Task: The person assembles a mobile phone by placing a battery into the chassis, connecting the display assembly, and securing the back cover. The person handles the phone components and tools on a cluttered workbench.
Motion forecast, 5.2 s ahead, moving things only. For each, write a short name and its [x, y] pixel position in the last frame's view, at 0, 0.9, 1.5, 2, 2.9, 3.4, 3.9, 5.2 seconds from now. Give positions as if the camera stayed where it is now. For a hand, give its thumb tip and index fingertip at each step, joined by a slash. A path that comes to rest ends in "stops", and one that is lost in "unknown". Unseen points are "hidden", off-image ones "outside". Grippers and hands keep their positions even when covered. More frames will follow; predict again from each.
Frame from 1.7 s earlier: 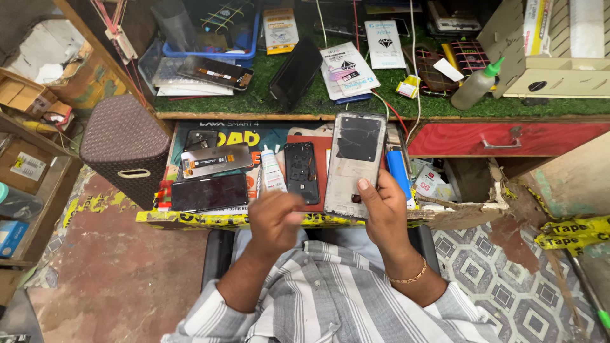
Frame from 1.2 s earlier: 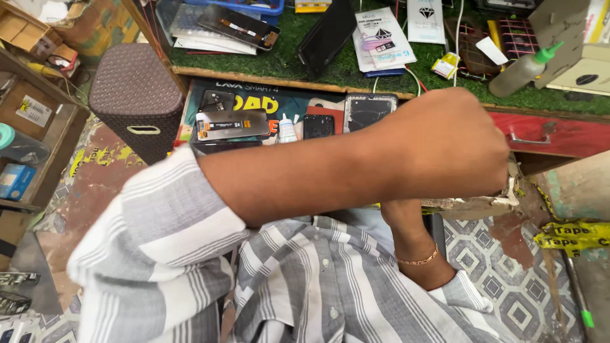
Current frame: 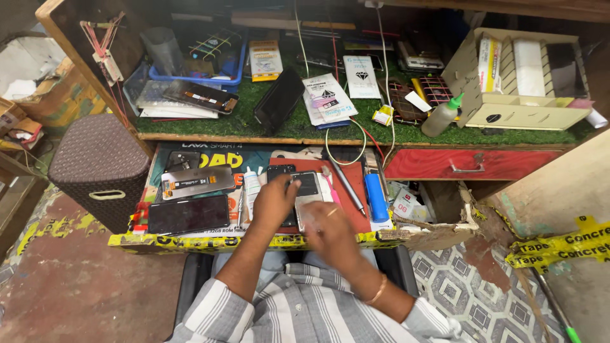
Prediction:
silver phone frame with black patch: [308, 198] [312, 211] [312, 211] [312, 211] [305, 200] [307, 199] [309, 188] [292, 207]
left hand: [299, 183]/[293, 182] [298, 168]/[307, 169] [314, 163]/[319, 166] [306, 207]/[319, 175] [291, 188]/[285, 183] [293, 189]/[293, 180] [289, 174]/[288, 172] [261, 173]/[297, 176]
right hand: [306, 225]/[305, 208] [258, 237]/[261, 205] [314, 177]/[322, 160] [300, 195]/[302, 167] [317, 205]/[318, 184] [324, 200]/[325, 176] [329, 192]/[336, 172] [345, 135]/[346, 129]

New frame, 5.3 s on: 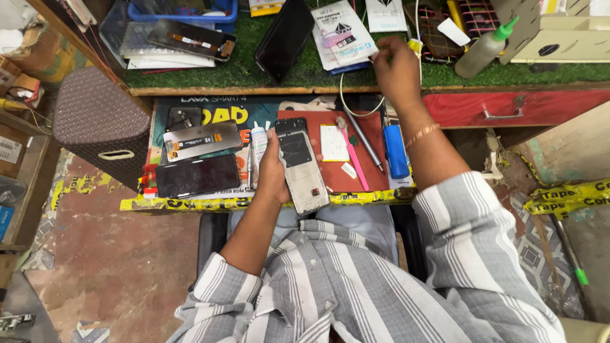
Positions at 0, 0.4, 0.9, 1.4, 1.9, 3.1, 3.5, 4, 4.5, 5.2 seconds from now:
silver phone frame with black patch: [302, 171] [296, 170] [291, 169] [294, 166] [291, 167] [299, 176] stops
white packet with diamond logo: [347, 34] [364, 17] [386, 14] [415, 12] [405, 29] stops
blue JOSH display sleeve: [350, 68] [350, 68] [350, 68] [350, 68] [346, 68] [390, 44] [361, 105] [330, 147] [308, 180] [253, 168]
left hand: [271, 132]/[304, 134] [289, 143]/[291, 132] [281, 142]/[270, 121] [279, 142]/[262, 119] [280, 146]/[264, 123] [279, 148]/[268, 128] [310, 146]/[294, 122] [350, 180]/[328, 115] [323, 192]/[347, 159] [268, 185]/[281, 135]
right hand: [374, 52]/[378, 42] [380, 30]/[385, 18] [402, 31]/[411, 17] [429, 27]/[440, 24] [363, 59]/[371, 43] [427, 51]/[418, 42] [405, 133]/[406, 123] [361, 177]/[358, 164] [353, 187]/[343, 183] [407, 152]/[387, 151]

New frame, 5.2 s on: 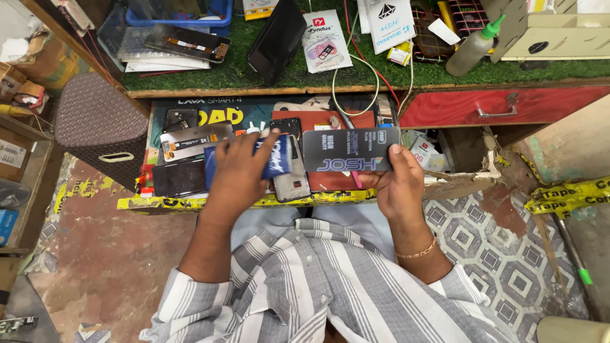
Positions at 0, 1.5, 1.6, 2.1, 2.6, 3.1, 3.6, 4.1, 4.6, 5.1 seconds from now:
blue JOSH display sleeve: [248, 161] [231, 151] stops
display assembly with orange flex cable: [352, 150] [319, 150] [307, 161] [300, 157] [298, 160] [291, 178] [305, 200] [315, 210] [319, 213] [321, 216]
left hand: [264, 180]/[275, 130] [265, 145]/[301, 135] [267, 136]/[313, 129] [270, 134]/[301, 116] [275, 144]/[294, 116] [270, 137]/[273, 125] [292, 154]/[300, 145] [306, 166]/[313, 152] [308, 169]/[314, 154] [311, 174]/[316, 158]
right hand: [399, 145]/[379, 145] [349, 169]/[352, 166] [329, 192]/[330, 194] [327, 201]/[323, 201] [327, 204]/[323, 204] [326, 213]/[319, 216] [325, 172]/[331, 160] [313, 159]/[335, 133] [317, 160]/[354, 131] [318, 165]/[355, 135]

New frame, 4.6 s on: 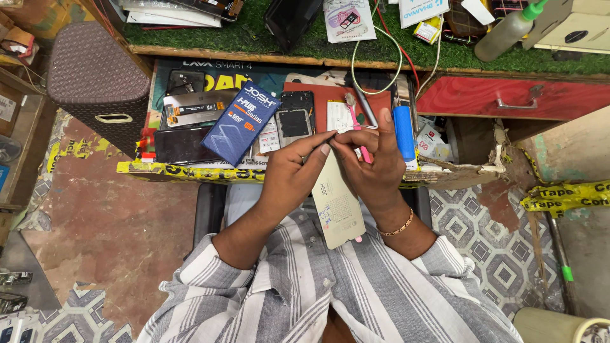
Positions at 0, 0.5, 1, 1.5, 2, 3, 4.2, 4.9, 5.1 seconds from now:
display assembly with orange flex cable: [335, 195] [337, 199] [329, 194] [321, 198] [325, 205] [331, 212] [332, 214] [321, 203] [320, 208]
left hand: [327, 148]/[334, 133] [329, 154]/[336, 137] [322, 151]/[323, 124] [311, 145]/[317, 143] [317, 156]/[320, 145] [321, 164]/[327, 151] [326, 166]/[327, 148] [314, 160]/[317, 150] [316, 164]/[318, 158]
right hand: [336, 139]/[386, 110] [337, 144]/[390, 115] [339, 154]/[414, 101] [327, 158]/[337, 153] [325, 152]/[332, 144] [326, 158]/[333, 150] [331, 162]/[340, 157] [355, 145]/[369, 143] [362, 143]/[368, 115]

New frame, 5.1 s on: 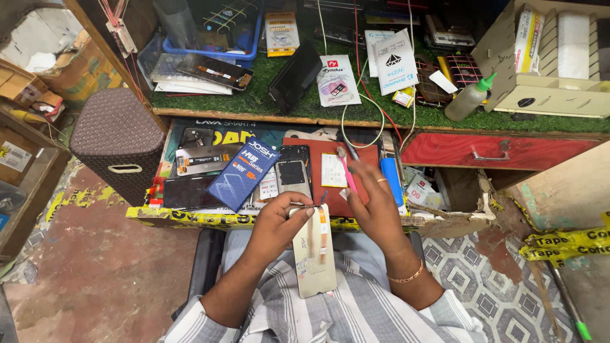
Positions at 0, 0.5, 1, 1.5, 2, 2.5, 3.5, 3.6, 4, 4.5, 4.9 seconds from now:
display assembly with orange flex cable: [314, 251] [313, 253] [319, 257] [323, 267] [325, 271] [324, 271] [325, 264] stops
left hand: [310, 209]/[311, 204] [306, 214]/[307, 207] [309, 220]/[312, 211] [316, 229]/[318, 223] [316, 233]/[320, 226] [308, 233]/[318, 228] [320, 229]/[316, 201] [321, 229]/[316, 199] [321, 228]/[319, 200] [329, 237]/[332, 230] [329, 237]/[329, 227]
right hand: [350, 191]/[353, 167] [325, 215]/[316, 204] [324, 214]/[317, 206] [335, 228]/[330, 221] [341, 232]/[333, 225] [336, 236]/[332, 228] [333, 229]/[324, 218] [334, 230]/[323, 219] [336, 229]/[322, 220] [341, 226]/[326, 218] [340, 230]/[330, 216]

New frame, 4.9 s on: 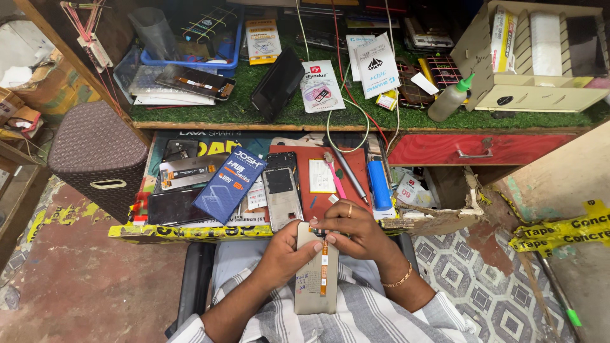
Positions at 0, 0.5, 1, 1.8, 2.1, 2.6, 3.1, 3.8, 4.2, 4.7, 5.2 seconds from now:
silver phone frame with black patch: [283, 197] [283, 197] [283, 197] [283, 197] [283, 197] [283, 197] [283, 197] [283, 197] [283, 197] [291, 198] [296, 198]
display assembly with orange flex cable: [316, 269] [311, 266] [304, 267] [301, 242] [305, 238] [308, 231] [307, 229] [304, 233] [322, 210] [351, 162] [360, 165]
left hand: [318, 244]/[318, 234] [317, 240]/[318, 229] [315, 236]/[316, 228] [311, 217]/[314, 206] [312, 218]/[313, 203] [313, 221]/[311, 202] [313, 221]/[309, 200] [315, 224]/[310, 202] [270, 179]/[271, 180] [285, 202]/[269, 189] [287, 210]/[269, 181]
right hand: [328, 237]/[317, 224] [332, 233]/[319, 219] [324, 235]/[312, 216] [328, 207]/[322, 192] [328, 203]/[325, 185] [332, 204]/[323, 185] [336, 190]/[322, 197] [318, 204]/[322, 202] [353, 181]/[349, 181] [368, 190]/[365, 163] [365, 195]/[364, 166]

